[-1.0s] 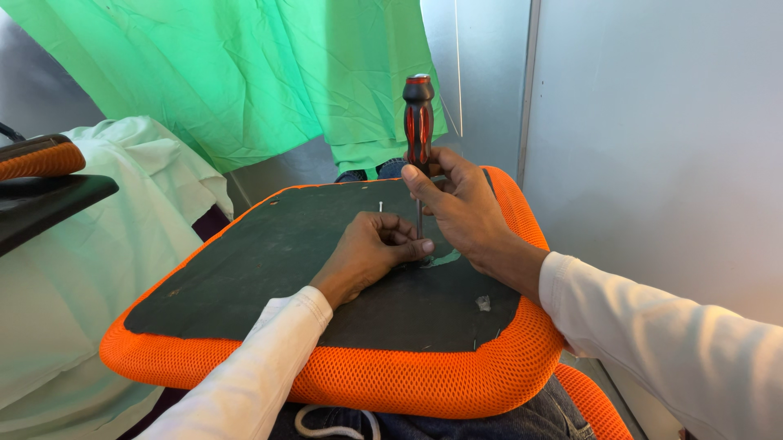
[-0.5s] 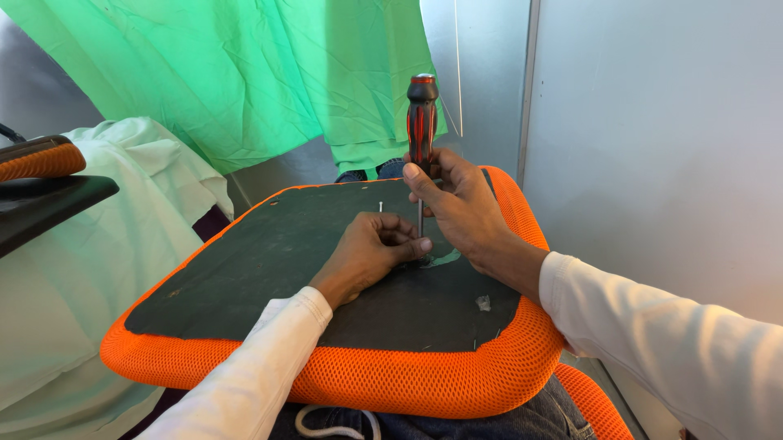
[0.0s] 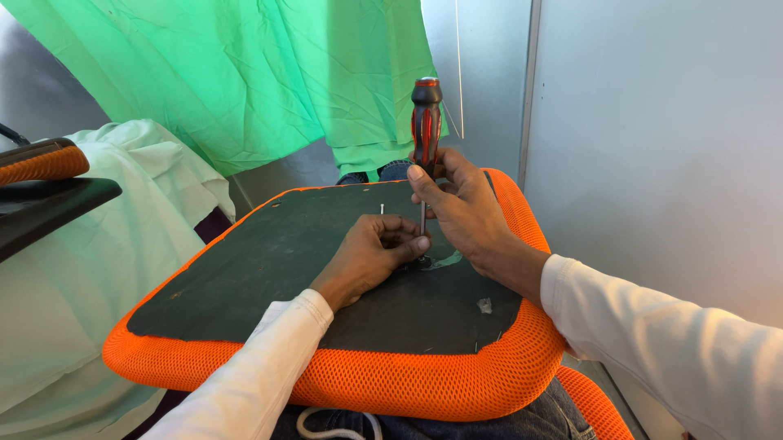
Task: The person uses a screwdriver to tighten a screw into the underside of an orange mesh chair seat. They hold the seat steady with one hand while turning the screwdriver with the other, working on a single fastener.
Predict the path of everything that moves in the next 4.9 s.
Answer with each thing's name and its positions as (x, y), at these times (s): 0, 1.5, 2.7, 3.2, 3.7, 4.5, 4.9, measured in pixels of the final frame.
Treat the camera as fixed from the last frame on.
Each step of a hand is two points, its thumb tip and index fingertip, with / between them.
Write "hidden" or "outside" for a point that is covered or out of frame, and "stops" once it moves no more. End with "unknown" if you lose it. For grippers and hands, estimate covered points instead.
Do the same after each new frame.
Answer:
right hand: (409, 170)/(411, 167) (410, 166)/(408, 167) (413, 172)/(422, 149) (419, 166)/(419, 149) (426, 162)/(419, 145) (418, 169)/(418, 145) (404, 176)/(408, 160)

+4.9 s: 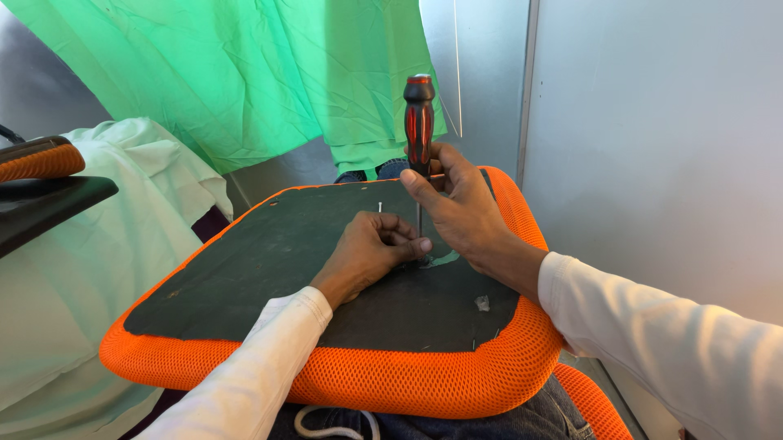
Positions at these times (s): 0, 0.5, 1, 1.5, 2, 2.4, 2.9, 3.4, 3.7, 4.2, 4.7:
red and black screwdriver: (418, 159) (405, 161) (418, 161) (424, 160) (432, 163) (435, 161) (435, 161) (434, 162) (437, 161) stops
right hand: (404, 175)/(408, 159) (416, 174)/(413, 148) (421, 186)/(412, 155) (422, 166)/(420, 146) (407, 170)/(414, 147) (410, 164)/(416, 145) (410, 163)/(414, 150) (411, 166)/(417, 151) (414, 165)/(417, 149) stops

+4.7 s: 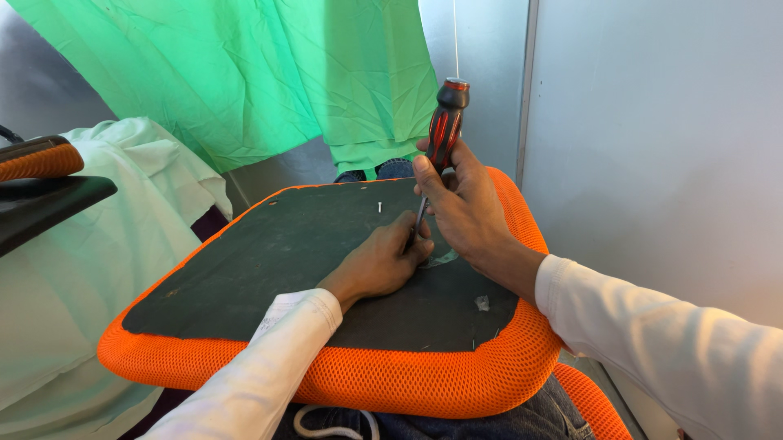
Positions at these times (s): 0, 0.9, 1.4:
left hand: (432, 242)/(421, 238) (425, 259)/(419, 242) (427, 258)/(417, 241)

